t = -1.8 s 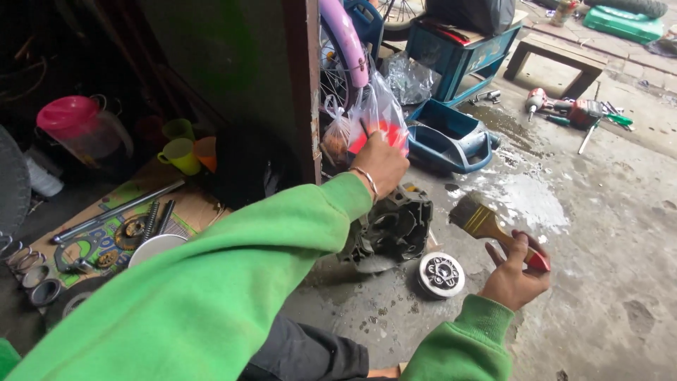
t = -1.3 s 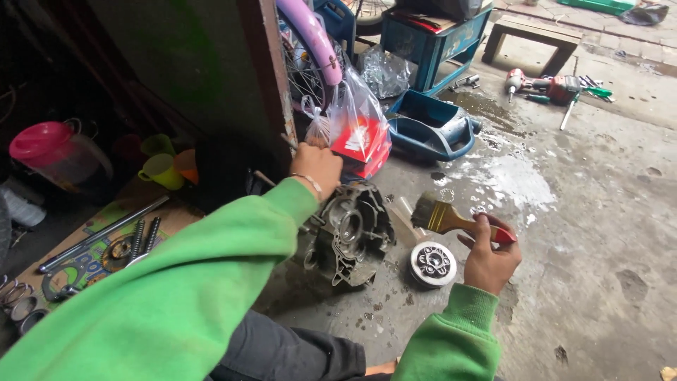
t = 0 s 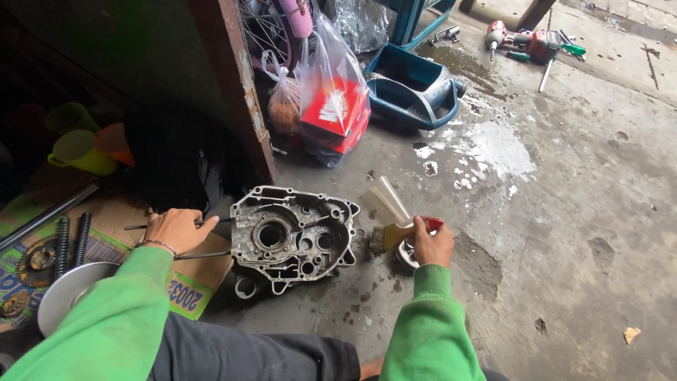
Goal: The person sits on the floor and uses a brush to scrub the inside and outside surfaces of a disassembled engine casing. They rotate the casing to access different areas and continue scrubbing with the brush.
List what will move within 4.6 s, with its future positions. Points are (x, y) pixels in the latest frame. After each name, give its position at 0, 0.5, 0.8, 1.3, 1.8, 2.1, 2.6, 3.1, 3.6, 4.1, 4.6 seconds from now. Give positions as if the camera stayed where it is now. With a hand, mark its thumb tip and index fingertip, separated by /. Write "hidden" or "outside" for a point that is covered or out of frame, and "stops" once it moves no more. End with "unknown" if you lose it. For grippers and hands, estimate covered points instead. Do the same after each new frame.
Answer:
metal engine casing half with long studs: (293, 238) (291, 241) (292, 244) (295, 243) (298, 243) (304, 246) (321, 246) (322, 246) (316, 240) stops
paintbrush with red-tipped wooden handle: (403, 233) (404, 226) (395, 234) (392, 232) (422, 216) (366, 215) (373, 209) (360, 232) (360, 227) (359, 239) (354, 229)
left hand: (215, 218)/(201, 231) (215, 227)/(203, 242) (217, 232)/(206, 245) (214, 231)/(211, 239) (216, 235)/(210, 238) (221, 240)/(216, 243) (241, 244)/(232, 250) (243, 254)/(232, 253) (268, 313)/(268, 307) (282, 317)/(276, 310) (283, 316)/(275, 314)
right hand: (411, 220)/(416, 226) (417, 214)/(421, 216) (403, 222)/(408, 224) (403, 220)/(408, 223) (450, 209)/(455, 214) (378, 206)/(384, 207) (396, 204)/(401, 207) (380, 220)/(383, 220) (376, 223)/(376, 219) (373, 230)/(375, 233) (365, 212)/(364, 218)

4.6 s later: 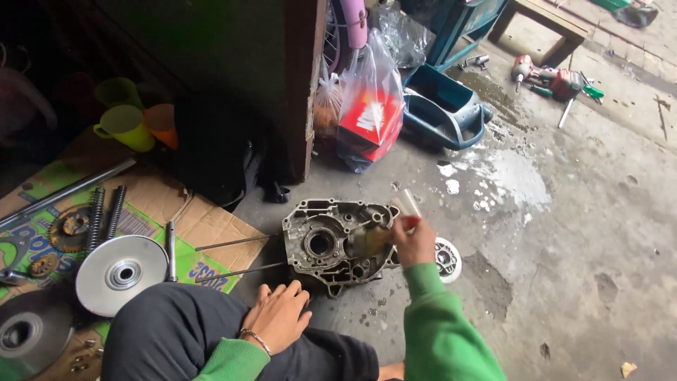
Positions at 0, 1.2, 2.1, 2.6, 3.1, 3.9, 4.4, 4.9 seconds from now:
paintbrush with red-tipped wooden handle: (382, 236) (382, 247) (382, 237) (387, 213) (352, 222) (348, 212) (316, 240) (304, 248)
left hand: (309, 312)/(301, 309) (318, 325)/(306, 314) (316, 339)/(305, 326) unknown
right hand: (394, 221)/(392, 226) (390, 235)/(391, 235) (392, 232)/(395, 231) (397, 218)/(397, 214) (369, 223)/(368, 220) (359, 212)/(359, 208) (323, 263)/(314, 242) (357, 257)/(365, 222)

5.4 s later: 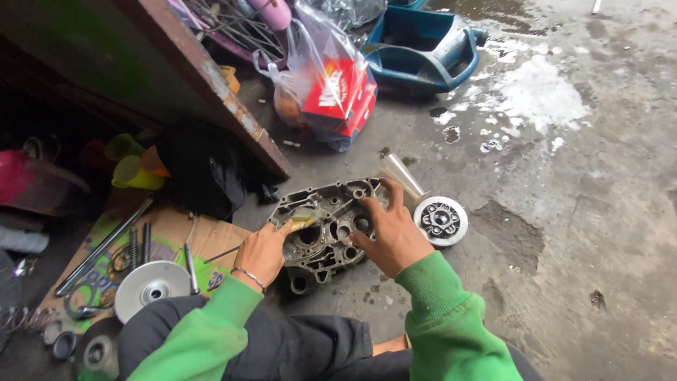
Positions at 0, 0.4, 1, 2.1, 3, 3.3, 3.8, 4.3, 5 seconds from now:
paintbrush with red-tipped wooden handle: (294, 225) (289, 229) (310, 198) hidden hidden (346, 234) (355, 222) (351, 210) (346, 193)
left hand: (276, 251)/(288, 226) (270, 253)/(276, 235) (293, 211)/(302, 202) (343, 206)/(342, 208) (326, 240)/(330, 239) (338, 244)/(340, 216) (271, 237)/(262, 231) (281, 242)/(279, 234) (280, 244)/(279, 238)
right hand: (353, 238)/(364, 205) (355, 240)/(366, 207) (362, 237)/(374, 206) (361, 240)/(371, 210) (349, 259)/(347, 231) (348, 245)/(351, 236) (345, 220)/(364, 233) (350, 202)/(355, 205) (348, 198)/(342, 186)

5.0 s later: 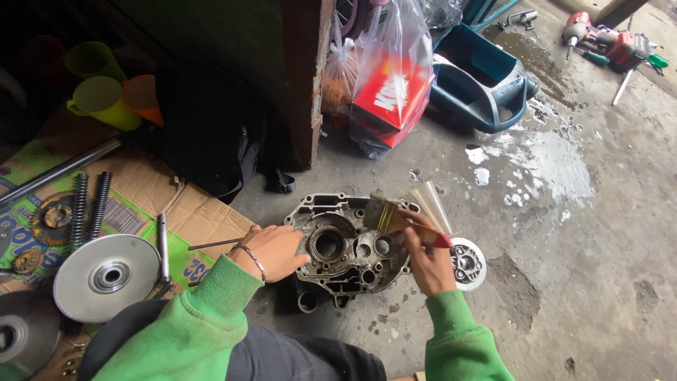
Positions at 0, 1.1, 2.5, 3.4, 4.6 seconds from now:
paintbrush with red-tipped wooden handle: (406, 222) (332, 236) (339, 250) (352, 260) (399, 246)
left hand: (306, 255)/(297, 242) (291, 236)/(287, 236) (292, 245)/(294, 232) (284, 237)/(278, 236) (293, 246)/(287, 242)
right hand: (410, 230)/(400, 212) (338, 245)/(334, 242) (348, 254)/(339, 242) (366, 242)/(363, 237) (416, 227)/(411, 225)

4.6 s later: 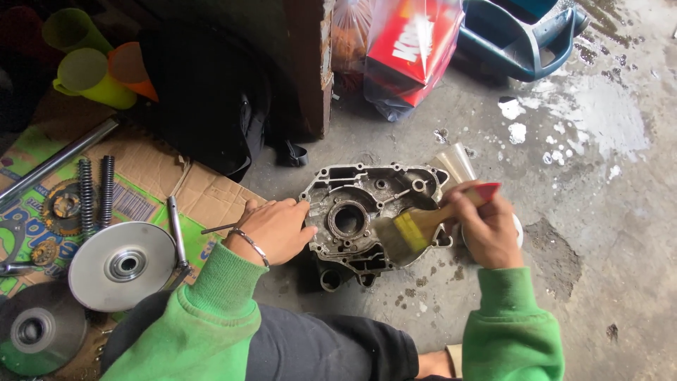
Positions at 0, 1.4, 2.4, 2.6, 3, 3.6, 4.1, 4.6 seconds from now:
paintbrush with red-tipped wooden handle: (428, 221) (444, 217) (432, 196) (393, 210) (408, 207) (414, 222) (417, 223) (417, 184)
left hand: (311, 226)/(304, 220) (318, 235)/(312, 225) stops
right hand: (448, 199)/(441, 197) (456, 195)/(452, 196) (450, 184)/(444, 177) (412, 199)/(411, 190) (424, 199)/(418, 190) (434, 213)/(426, 205) (437, 218)/(427, 209) (438, 193)/(436, 183)

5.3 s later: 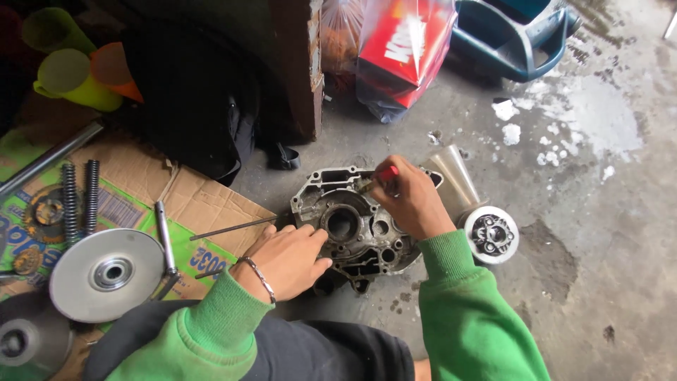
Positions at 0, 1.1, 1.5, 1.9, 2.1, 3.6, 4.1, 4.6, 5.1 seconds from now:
paintbrush with red-tipped wooden handle: (376, 182) (388, 183) (403, 186) (346, 200) (324, 209) (336, 233) (350, 217) (371, 196) (384, 207)
left hand: (324, 260)/(321, 240) (321, 258)/(312, 246) (312, 251)/(310, 234) (287, 230)/(280, 216) (293, 233)/(287, 220) (294, 237)/(290, 218) (295, 236)/(293, 220) (296, 241)/(292, 226) (298, 242)/(295, 226)
right hand: (374, 188)/(380, 180) (388, 184)/(395, 178) (408, 177)/(407, 163) (352, 196)/(353, 191) (327, 218)/(327, 212) (350, 230)/(336, 233) (378, 231)/(351, 210) (384, 197)/(380, 184) (390, 202)/(387, 192)

